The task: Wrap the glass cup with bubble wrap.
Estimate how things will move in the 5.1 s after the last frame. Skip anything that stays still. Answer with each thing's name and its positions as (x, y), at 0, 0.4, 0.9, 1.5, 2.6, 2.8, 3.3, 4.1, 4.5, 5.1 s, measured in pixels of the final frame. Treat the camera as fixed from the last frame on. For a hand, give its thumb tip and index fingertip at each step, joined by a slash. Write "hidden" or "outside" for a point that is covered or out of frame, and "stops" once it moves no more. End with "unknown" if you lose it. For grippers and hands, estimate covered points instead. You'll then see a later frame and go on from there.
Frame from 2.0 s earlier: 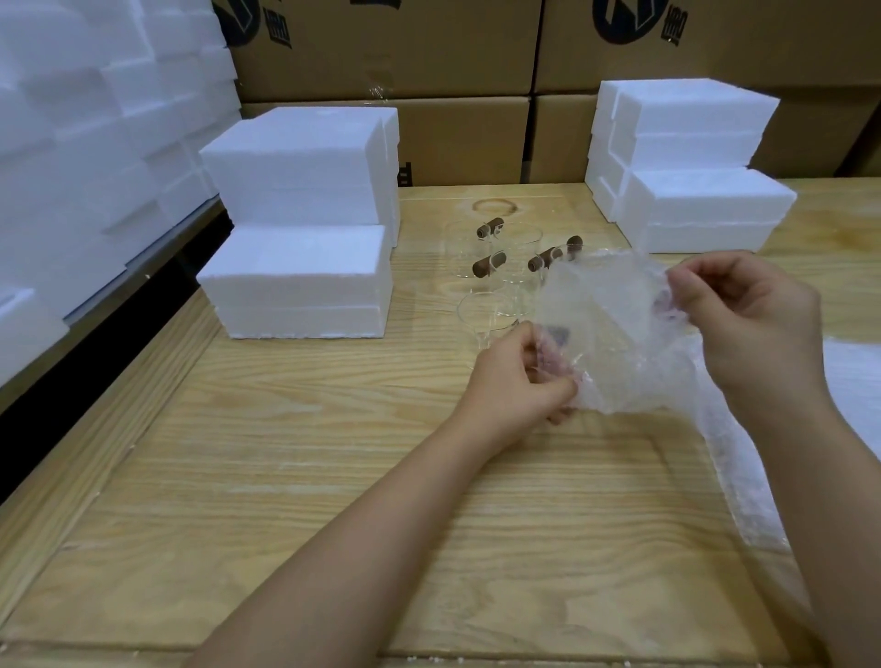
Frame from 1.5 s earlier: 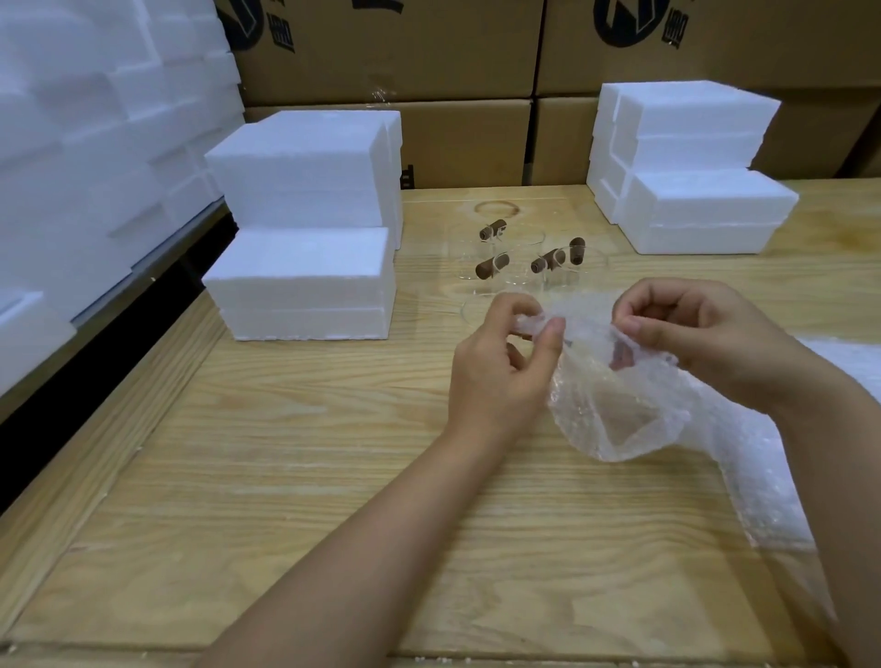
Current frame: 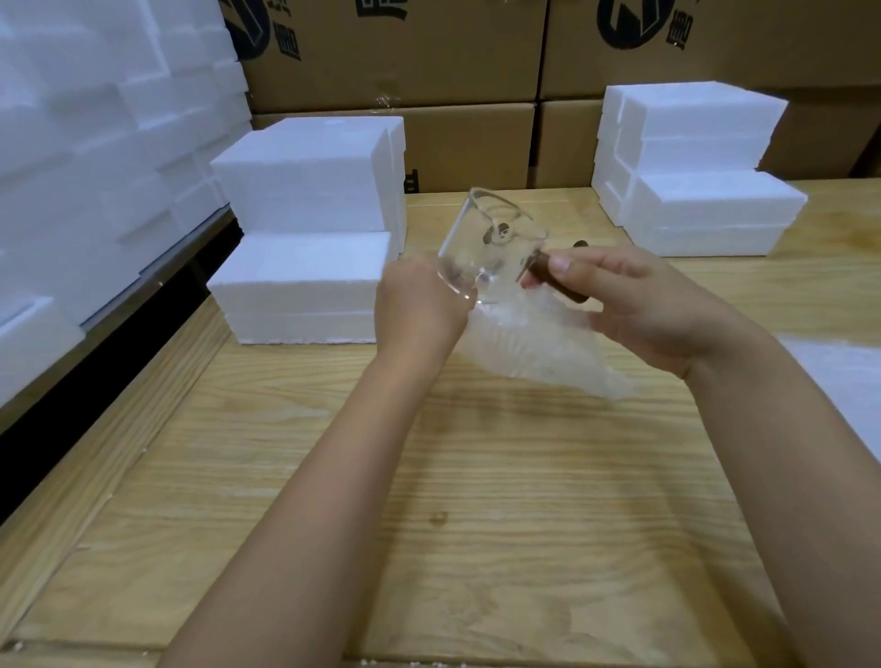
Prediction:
bubble wrap pouch: (537, 344) (541, 335) (548, 335) (569, 315) (547, 303) (558, 307) (545, 247) (574, 254) (553, 256) (535, 304)
glass cup with wooden handle: (491, 248) (516, 276) (535, 294) (518, 315) (513, 314) (507, 314) (505, 303) (530, 316) (520, 305) (526, 339)
left hand: (459, 276)/(454, 273) (469, 259)/(468, 257) (564, 217)/(568, 229) (509, 336)/(499, 279) (523, 261)/(502, 247) (521, 268)/(511, 253) (482, 269)/(499, 256) (546, 323)/(517, 289) (486, 272)/(483, 276) (495, 311)/(497, 304)
right hand: (542, 268)/(518, 296) (562, 285)/(550, 307) (539, 302)/(570, 317) (561, 285)/(561, 304) (558, 310)/(569, 320) (557, 294)/(546, 287) (635, 256)/(555, 249) (578, 260)/(568, 263) (574, 258)/(567, 265) (530, 305)/(537, 309)

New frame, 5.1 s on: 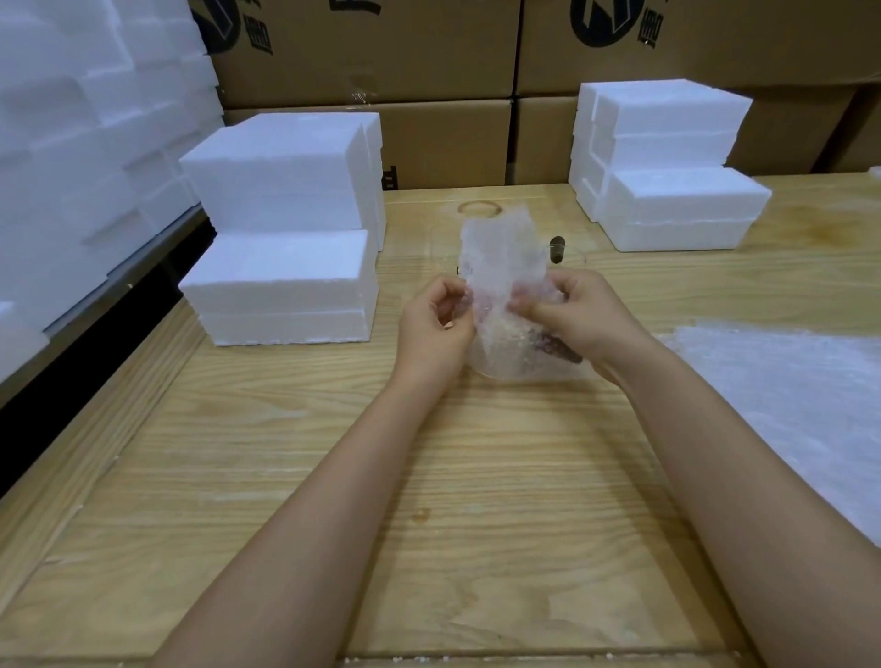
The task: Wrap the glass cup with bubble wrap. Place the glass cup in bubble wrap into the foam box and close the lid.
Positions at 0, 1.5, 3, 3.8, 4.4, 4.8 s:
bubble wrap pouch: (512, 300) (516, 307) (514, 325) (460, 326) (452, 326) (452, 326)
glass cup with wooden handle: (504, 335) (509, 318) (511, 327) (453, 330) (446, 335) (446, 335)
left hand: (474, 307)/(474, 300) (523, 320)/(508, 255) (529, 359)/(524, 260) (487, 362)/(437, 317) (631, 185)/(598, 187) unknown
right hand: (508, 301)/(515, 304) (532, 302)/(510, 267) (503, 311)/(519, 334) (495, 313)/(486, 306) (722, 173)/(735, 175) (769, 193)/(786, 213)

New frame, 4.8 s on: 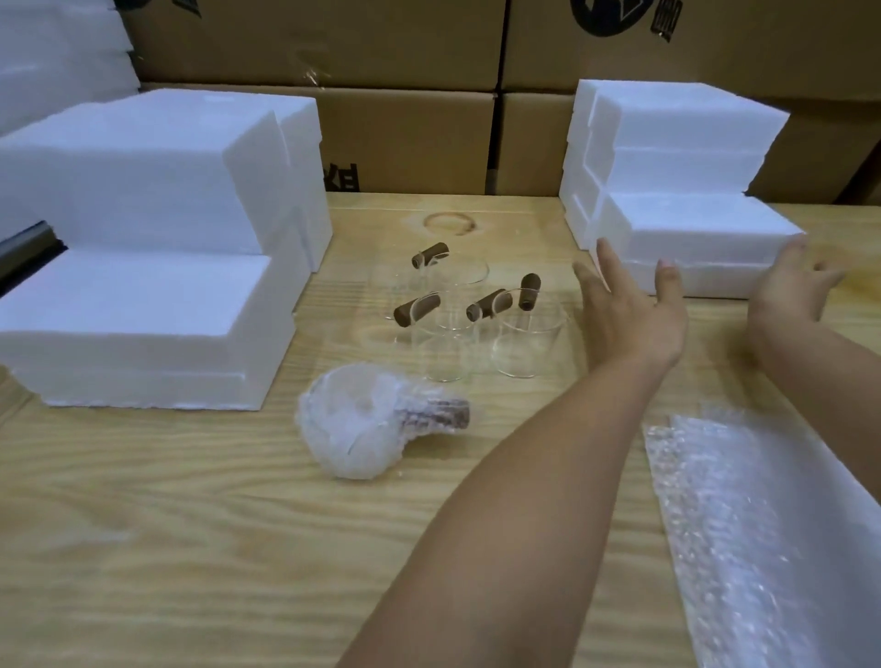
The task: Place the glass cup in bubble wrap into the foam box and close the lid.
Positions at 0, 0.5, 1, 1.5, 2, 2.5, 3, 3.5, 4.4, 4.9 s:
bubble wrap pouch: (365, 419) (365, 419) (365, 419) (365, 419) (365, 419) (365, 419) (362, 410) (381, 368) (379, 390) (359, 391)
glass cup with wooden handle: (357, 421) (357, 421) (357, 421) (357, 421) (357, 421) (357, 421) (361, 406) (378, 366) (381, 384) (361, 384)
white foam box base: (695, 231) (708, 241) (734, 334) (744, 420) hidden outside outside stops
white foam box lid: (702, 280) (716, 292) (736, 395) (705, 488) stops
right hand: (804, 235)/(820, 260) (818, 241)/(785, 257) (871, 320)/(827, 336) (827, 322)/(796, 314) (585, 520)/(594, 539) (533, 530)/(579, 618) (448, 406)/(458, 366) (447, 362)/(439, 346) (452, 362)/(448, 437) (455, 372)/(428, 377)

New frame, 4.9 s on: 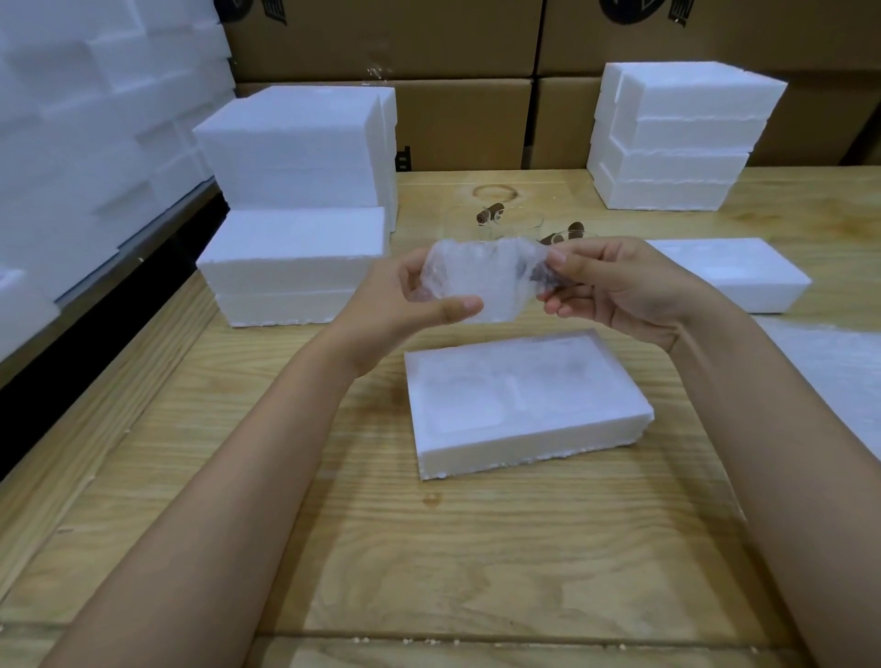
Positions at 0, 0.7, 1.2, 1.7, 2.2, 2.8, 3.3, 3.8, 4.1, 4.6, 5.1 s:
bubble wrap pouch: (485, 278) (499, 296) (488, 340) (486, 331) (489, 341) (493, 335) (485, 329) (487, 327) (485, 334) (485, 334) hidden
glass cup with wooden handle: (479, 280) (494, 296) (481, 343) (479, 333) (485, 342) (488, 338) (481, 331) (482, 329) (482, 334) (482, 334) hidden
white foam box lid: (723, 271) (723, 271) (723, 271) (723, 271) (723, 271) (723, 271) (674, 274) (717, 222) (675, 98) (536, 235) (542, 299)
left hand: (481, 310)/(478, 261) (482, 347)/(495, 255) (474, 380)/(493, 308) (475, 368)/(499, 278) (475, 377)/(488, 292) (505, 370)/(513, 284) (504, 368)/(503, 264) (502, 363)/(492, 272) (439, 212)/(444, 202) (435, 231)/(436, 208) (473, 307)/(454, 283)
right hand: (551, 260)/(529, 269) (568, 317)/(557, 285) (552, 336)/(529, 333) (545, 325)/(534, 321) (530, 338)/(527, 336) (528, 332)/(524, 320) (660, 287)/(657, 251) (671, 250)/(686, 223) (721, 81)/(725, 53) (676, 158)/(598, 189) (625, 265)/(585, 265)

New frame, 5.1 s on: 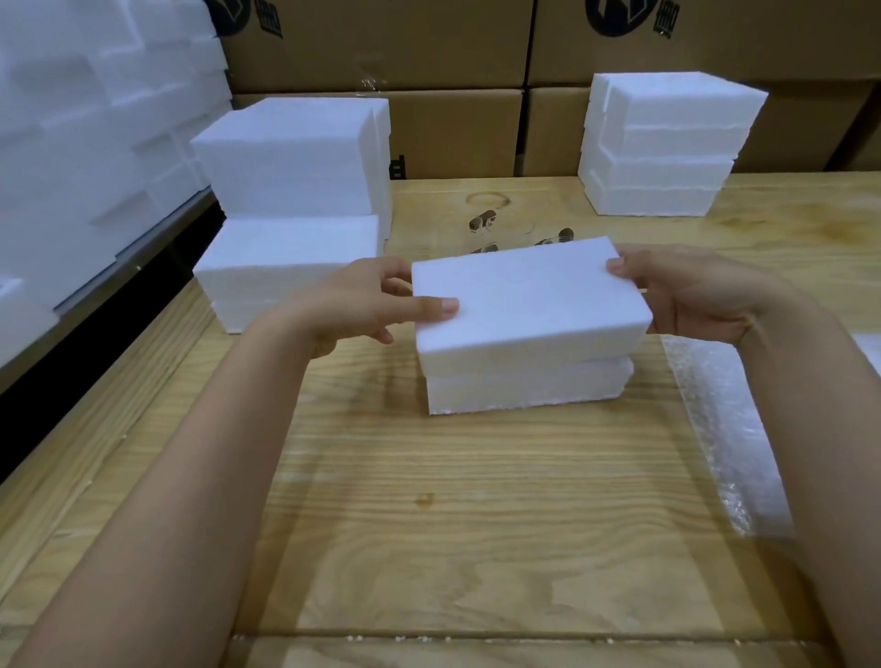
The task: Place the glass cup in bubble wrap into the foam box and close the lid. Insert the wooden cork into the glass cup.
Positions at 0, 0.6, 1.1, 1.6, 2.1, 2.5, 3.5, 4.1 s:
white foam box base: (529, 384) (529, 384) (527, 377) (524, 374) (515, 324) (494, 295) (268, 242) (263, 242)
white foam box lid: (529, 303) (528, 312) (527, 310) (525, 305) (514, 267) (498, 228) (258, 176) (259, 169)
left hand: (463, 311)/(445, 288) (464, 321)/(452, 287) (453, 390)/(460, 277) (451, 390)/(453, 277) (432, 305)/(443, 270) (399, 268)/(405, 192) (191, 209)/(164, 174) (381, 259)/(343, 200)
right hand: (611, 269)/(573, 270) (592, 280)/(571, 260) (598, 298)/(584, 271) (588, 375)/(572, 274) (593, 304)/(558, 260) (580, 281)/(568, 199) (317, 230)/(367, 146) (575, 231)/(579, 205)

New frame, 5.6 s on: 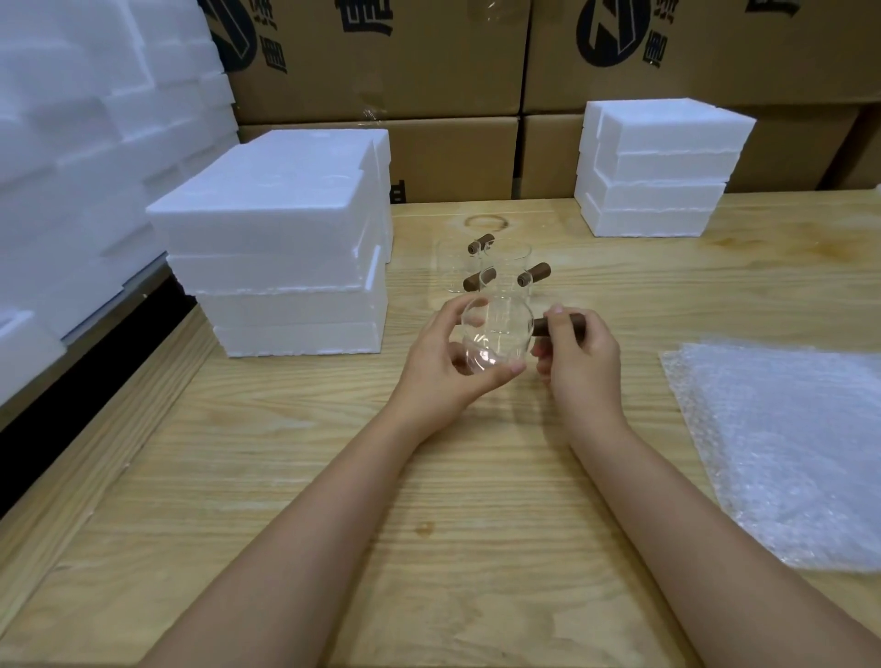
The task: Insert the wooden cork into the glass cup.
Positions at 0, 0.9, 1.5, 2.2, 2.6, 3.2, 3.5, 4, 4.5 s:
glass cup with wooden handle: (497, 335) (502, 348) (488, 332) (491, 343) (499, 353) (487, 334) (480, 316) (492, 324) (502, 332)
left hand: (523, 368)/(494, 300) (505, 378)/(509, 302) (496, 368)/(486, 299) (510, 379)/(493, 302) (508, 382)/(507, 311) (513, 374)/(490, 296) (508, 356)/(472, 275) (507, 351)/(479, 269) (507, 361)/(488, 284)
right hand: (554, 305)/(545, 315) (524, 298)/(565, 318) (452, 355)/(513, 309) (506, 309)/(522, 335) (481, 325)/(528, 332) (547, 326)/(544, 321) (541, 307)/(541, 296) (553, 291)/(544, 315) (519, 288)/(532, 296)

